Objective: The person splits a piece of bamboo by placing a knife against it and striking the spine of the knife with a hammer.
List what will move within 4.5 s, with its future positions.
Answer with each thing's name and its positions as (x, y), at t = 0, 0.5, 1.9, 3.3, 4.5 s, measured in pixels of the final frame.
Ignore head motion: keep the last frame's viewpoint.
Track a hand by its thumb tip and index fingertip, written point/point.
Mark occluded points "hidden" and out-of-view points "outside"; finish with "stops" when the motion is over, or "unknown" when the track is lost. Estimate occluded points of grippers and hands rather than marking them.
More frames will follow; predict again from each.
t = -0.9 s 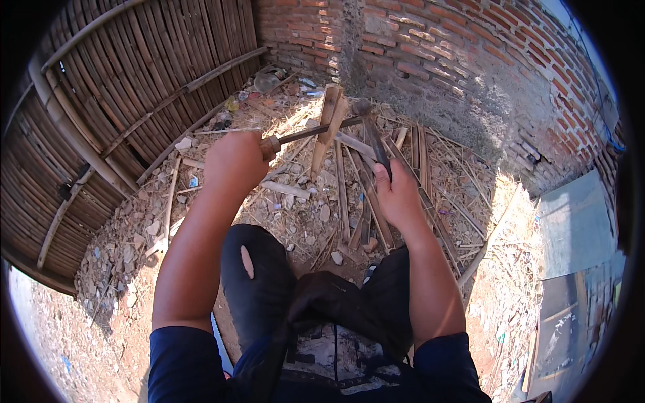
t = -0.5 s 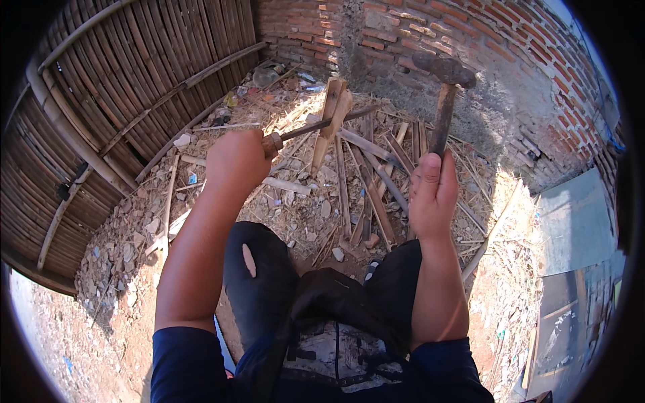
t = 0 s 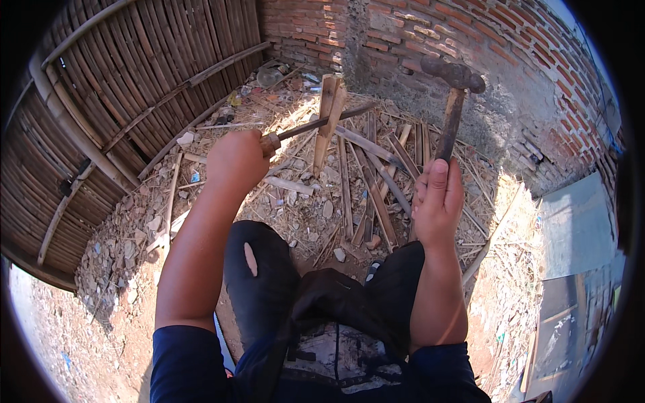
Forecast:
hammer with wooden handle: (453, 113) (438, 101) (387, 125) (389, 127) (377, 133)
left hand: (269, 154)/(256, 149) (264, 156)/(255, 151) (263, 155)/(251, 152) (262, 164)/(252, 160) (260, 165)/(251, 161)
right hand: (428, 162)/(417, 167) (420, 153)/(410, 162) (396, 156)/(394, 167) (391, 164)/(392, 168) (384, 163)/(389, 175)

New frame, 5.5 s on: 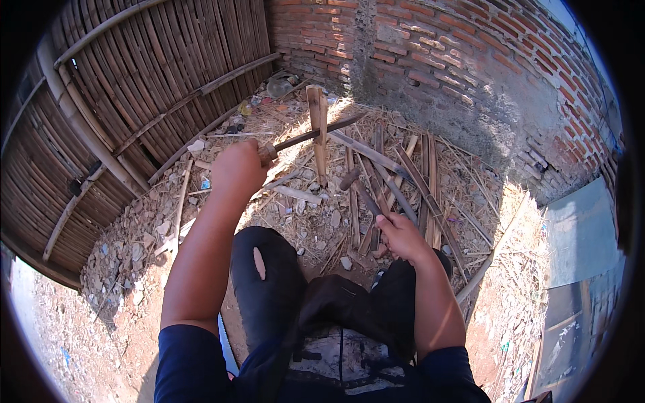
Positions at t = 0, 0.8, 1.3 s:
hammer with wooden handle: (367, 198) (383, 133) (401, 123)
long knife with wooden handle: (303, 138) (307, 140) (317, 138)
partly split bamboo piece: (319, 133) (323, 136) (333, 134)
left hand: (268, 164)/(252, 158) (280, 161)/(262, 155) (284, 159)/(272, 158)
right hand: (379, 215)/(379, 228) (393, 170)/(389, 177) (401, 169)/(397, 174)

